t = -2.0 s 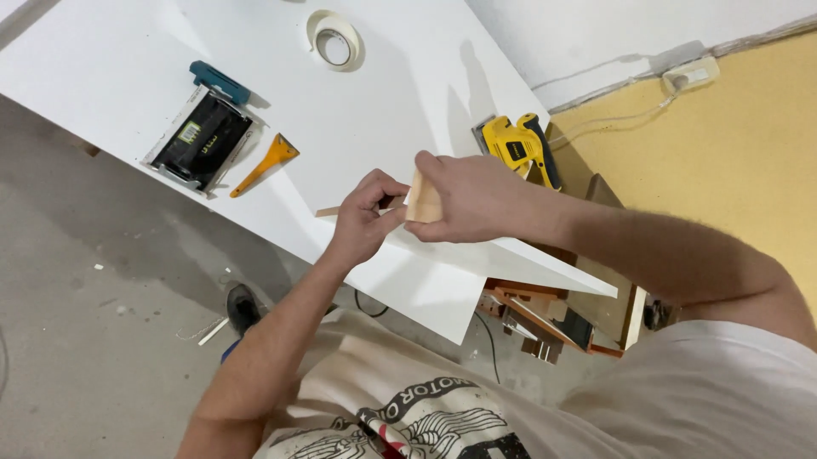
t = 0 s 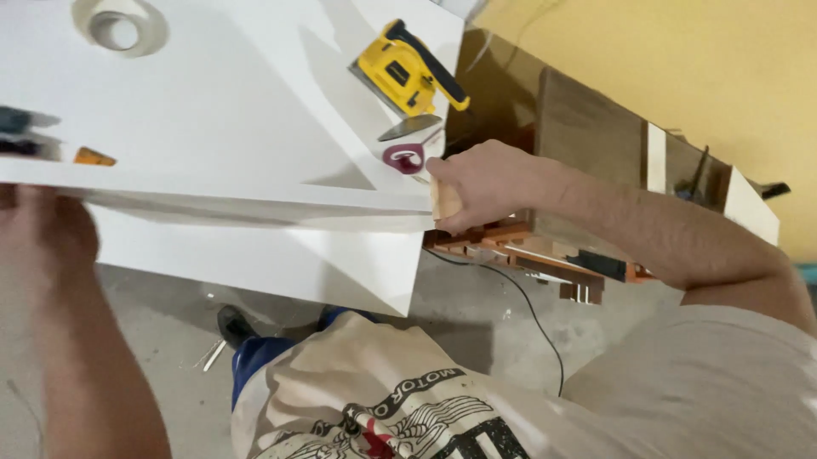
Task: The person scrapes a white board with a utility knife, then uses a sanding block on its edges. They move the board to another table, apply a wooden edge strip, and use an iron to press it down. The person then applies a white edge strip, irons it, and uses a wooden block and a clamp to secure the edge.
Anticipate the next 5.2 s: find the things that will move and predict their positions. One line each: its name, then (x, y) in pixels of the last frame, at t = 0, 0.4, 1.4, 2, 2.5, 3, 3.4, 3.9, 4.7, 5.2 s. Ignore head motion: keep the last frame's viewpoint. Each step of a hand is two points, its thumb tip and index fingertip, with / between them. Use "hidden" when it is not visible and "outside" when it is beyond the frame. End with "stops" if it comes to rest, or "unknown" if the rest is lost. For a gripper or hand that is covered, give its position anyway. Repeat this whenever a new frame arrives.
white laminated board: (211, 199) (272, 211) (228, 213) (216, 202) (209, 194) (291, 202) (284, 195) (250, 175) (249, 204) (257, 185)
small wooden block: (444, 200) (192, 162) (467, 218) (522, 270) (545, 211) stops
teal edge-banding end cutter with round knob: hidden outside outside outside outside outside outside outside outside (360, 44)
left hand: (54, 171)/(47, 164) (101, 171)/(90, 162) (52, 179)/(54, 138) unknown
right hand: (438, 229)/(440, 180) (167, 207)/(205, 145) (458, 244)/(478, 207) (505, 290)/(531, 233) (534, 206)/(557, 210) (386, 294)/(381, 279) (266, 194)/(294, 140) (261, 177)/(301, 141) (353, 210)/(385, 143) (447, 209)/(461, 193)

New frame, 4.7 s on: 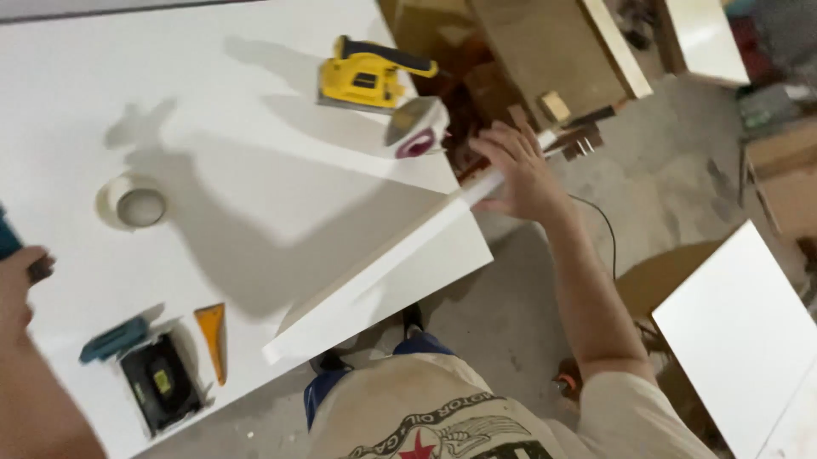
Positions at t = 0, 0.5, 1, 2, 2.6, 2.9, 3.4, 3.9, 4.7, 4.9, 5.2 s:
white laminated board: (402, 258) (387, 241) (468, 211) (496, 212) (494, 215) (465, 225) (445, 219) (444, 245) (439, 246) (440, 248) (448, 242)
teal edge-banding end cutter with round knob: (13, 245) (426, 87) (535, 93) (551, 120) (593, 90) (596, 196) (541, 308) (421, 407) (317, 295) (303, 287) (303, 287)
left hand: (42, 246)/(48, 256) (452, 103)/(414, 112) (546, 105)/(504, 114) (535, 144)/(511, 124) (542, 152)/(550, 92) (505, 167)/(508, 126) (377, 267)/(353, 231) (323, 316)/(303, 275) (315, 300)/(296, 283) (315, 308)/(298, 296) (301, 327)/(289, 302)
right hand: (474, 207)/(473, 143) (517, 156)/(519, 137) (521, 146)/(522, 137) (565, 142)/(586, 116) (585, 119)/(627, 66) (627, 186)/(592, 183) (572, 292)/(501, 269) (454, 432)/(430, 418) (344, 300)/(328, 284) (335, 295)/(321, 276) (338, 305)/(327, 266)

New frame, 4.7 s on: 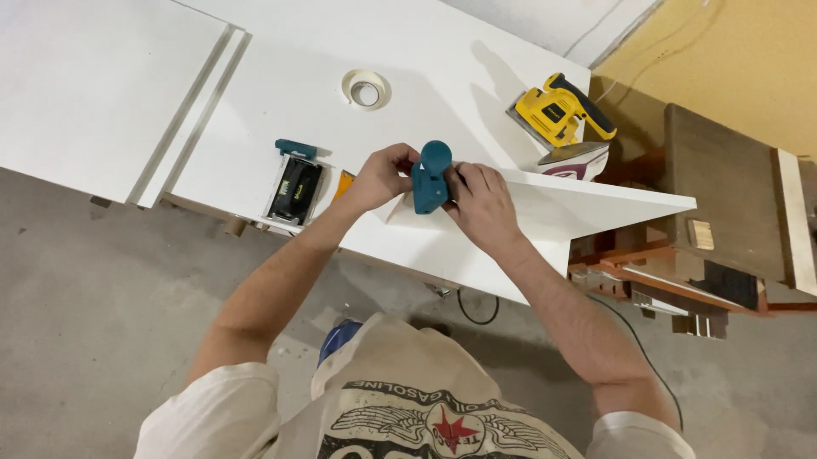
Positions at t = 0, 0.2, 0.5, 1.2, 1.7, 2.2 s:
white laminated board: (536, 204) (536, 206) (546, 204) (542, 198) (544, 194) (550, 191)
teal edge-banding end cutter with round knob: (431, 179) (429, 165) (429, 164) (427, 163) (368, 289) (427, 315)
left hand: (426, 184)/(424, 164) (424, 186)/(419, 173) (412, 182)/(414, 167) (436, 152)/(410, 163) (369, 297)/(363, 260) (426, 323)/(434, 289)
right hand: (444, 196)/(448, 169) (442, 187)/(449, 159) (440, 192)/(452, 166) (435, 192)/(447, 168) (443, 172)/(446, 163) (443, 175)/(449, 167)

